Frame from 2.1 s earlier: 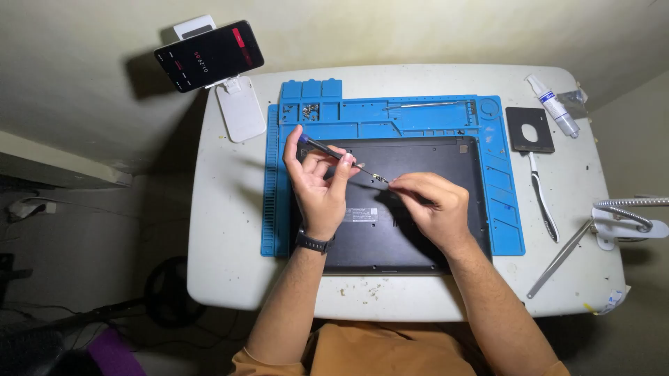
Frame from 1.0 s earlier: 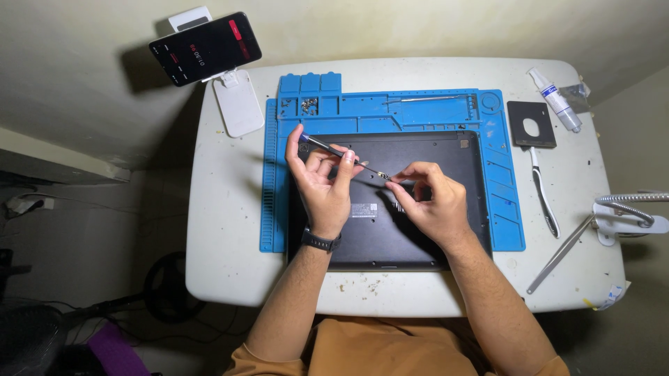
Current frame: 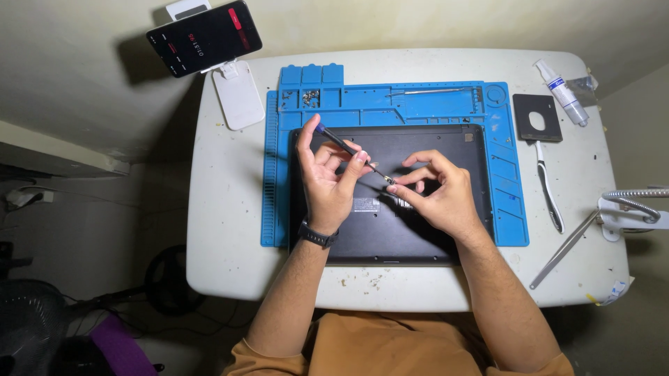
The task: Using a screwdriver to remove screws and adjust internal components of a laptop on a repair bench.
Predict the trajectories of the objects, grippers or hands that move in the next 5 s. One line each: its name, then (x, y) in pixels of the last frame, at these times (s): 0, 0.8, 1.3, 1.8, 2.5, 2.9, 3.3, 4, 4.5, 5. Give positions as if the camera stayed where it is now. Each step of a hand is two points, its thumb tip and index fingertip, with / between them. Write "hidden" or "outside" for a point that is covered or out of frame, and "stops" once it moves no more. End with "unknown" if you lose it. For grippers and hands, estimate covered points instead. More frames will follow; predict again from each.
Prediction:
precision screwdriver with blue cap: (354, 155) (260, 197) (255, 206) (273, 209) (269, 205) stops
left hand: (362, 153)/(312, 118) (261, 198)/(218, 171) (254, 210)/(224, 184) (274, 213)/(273, 196) (277, 201)/(252, 186) (285, 197)/(258, 182) (282, 206)/(267, 181) (278, 208)/(262, 179) (278, 207)/(261, 179) (280, 208)/(267, 181)
right hand: (393, 186)/(405, 166) (393, 181)/(390, 185) (401, 178)/(391, 172) (396, 181)/(392, 177) (393, 183)/(392, 177) (392, 184)/(391, 178) (389, 184)/(389, 178) stops

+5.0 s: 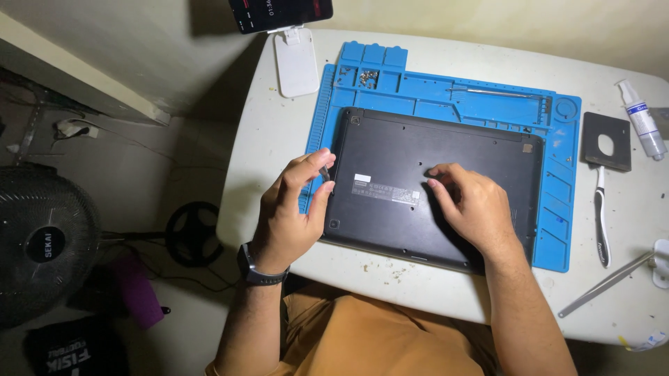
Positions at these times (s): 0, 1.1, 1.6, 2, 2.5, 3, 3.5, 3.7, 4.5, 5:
left hand: (332, 182)/(328, 151) (325, 179)/(315, 147) (324, 180)/(321, 149) (323, 177)/(325, 148) (323, 175)/(321, 145) (324, 178)/(308, 145) (328, 177)/(312, 154) (331, 177)/(310, 145) (330, 179)/(320, 147) (330, 180)/(318, 147)
right hand: (432, 181)/(435, 174) (413, 203)/(413, 173) (412, 204)/(411, 174) (412, 204)/(411, 172) (418, 197)/(412, 172) (423, 191)/(415, 169) (416, 192)/(412, 168) (412, 192)/(411, 168) stops

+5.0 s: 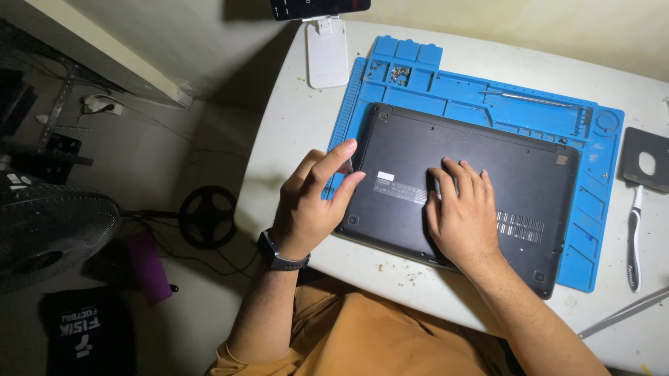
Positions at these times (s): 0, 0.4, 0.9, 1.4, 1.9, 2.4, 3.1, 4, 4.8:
precision screwdriver with blue cap: (348, 166) (349, 165) (326, 167) (333, 168) (351, 168) (355, 168) (352, 166) (324, 159) (358, 160)
left hand: (357, 175)/(351, 141) (356, 174)/(350, 140) (329, 170)/(294, 134) (335, 170)/(314, 134) (357, 176)/(356, 142) (356, 175)/(361, 142) (356, 175)/(363, 142) (328, 161)/(278, 122) (354, 157)/(294, 126)
right hand: (434, 197)/(434, 171) (431, 196)/(434, 172) (429, 195)/(434, 175) (428, 195)/(434, 175) (429, 195)/(434, 174) (428, 195)/(434, 175) (428, 195)/(433, 175) (427, 194)/(435, 174) (435, 195)/(434, 195)

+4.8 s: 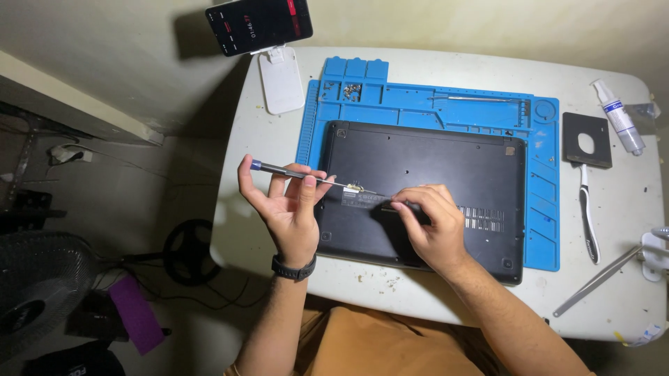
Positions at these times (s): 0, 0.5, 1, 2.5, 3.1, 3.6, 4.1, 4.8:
precision screwdriver with blue cap: (314, 179) (348, 190) (352, 189) (435, 207) hidden hidden (421, 210) (422, 203)
left hand: (309, 177)/(248, 156) (353, 193)/(305, 165) (351, 193)/(304, 164) (433, 206)/(461, 191) (409, 206)/(446, 194) (414, 206)/(443, 191) (421, 211)/(440, 192) (421, 206)/(440, 188)
right hand: (394, 201)/(393, 202) (389, 206)/(392, 202) (396, 201)/(406, 194) (470, 162)/(472, 159) (472, 160)/(472, 159) (473, 161)/(473, 160) (471, 162)/(472, 162) (460, 163)/(461, 161)

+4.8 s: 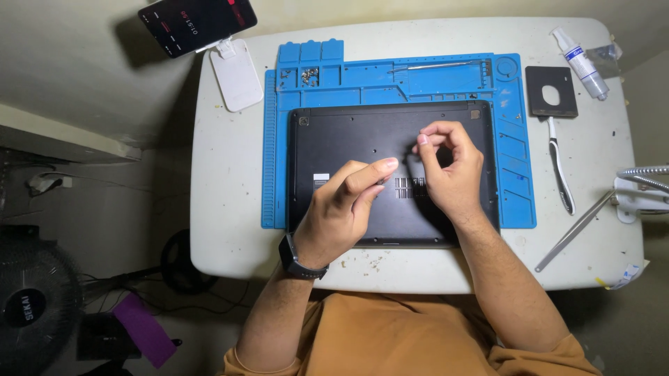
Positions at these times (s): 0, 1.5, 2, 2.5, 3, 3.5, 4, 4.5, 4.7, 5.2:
right hand: (421, 135)/(421, 133) (415, 193)/(418, 161) (414, 197)/(419, 156) (415, 191)/(419, 156) (414, 193)/(419, 156) (415, 198)/(418, 155) (414, 193)/(418, 155) (414, 191)/(418, 156) stops

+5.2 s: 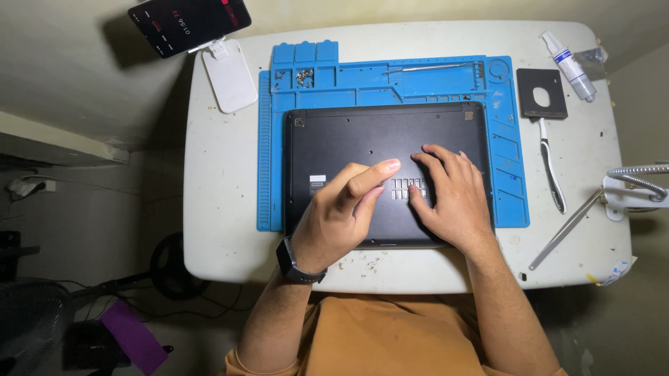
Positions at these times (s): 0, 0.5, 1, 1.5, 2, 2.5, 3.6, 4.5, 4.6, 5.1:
precision screwdriver with blue cap: (382, 185) (378, 183) (377, 182) (377, 178) (378, 182) (380, 181) (373, 183) (362, 176) (365, 178) (373, 181)
left hand: (381, 187)/(396, 164) (377, 188)/(392, 163) (380, 185)/(391, 157) (384, 187)/(394, 154) (382, 186)/(398, 157) (380, 187)/(395, 159) (385, 185)/(391, 154) (368, 183)/(356, 148) (370, 183)/(364, 151) (380, 187)/(388, 160)

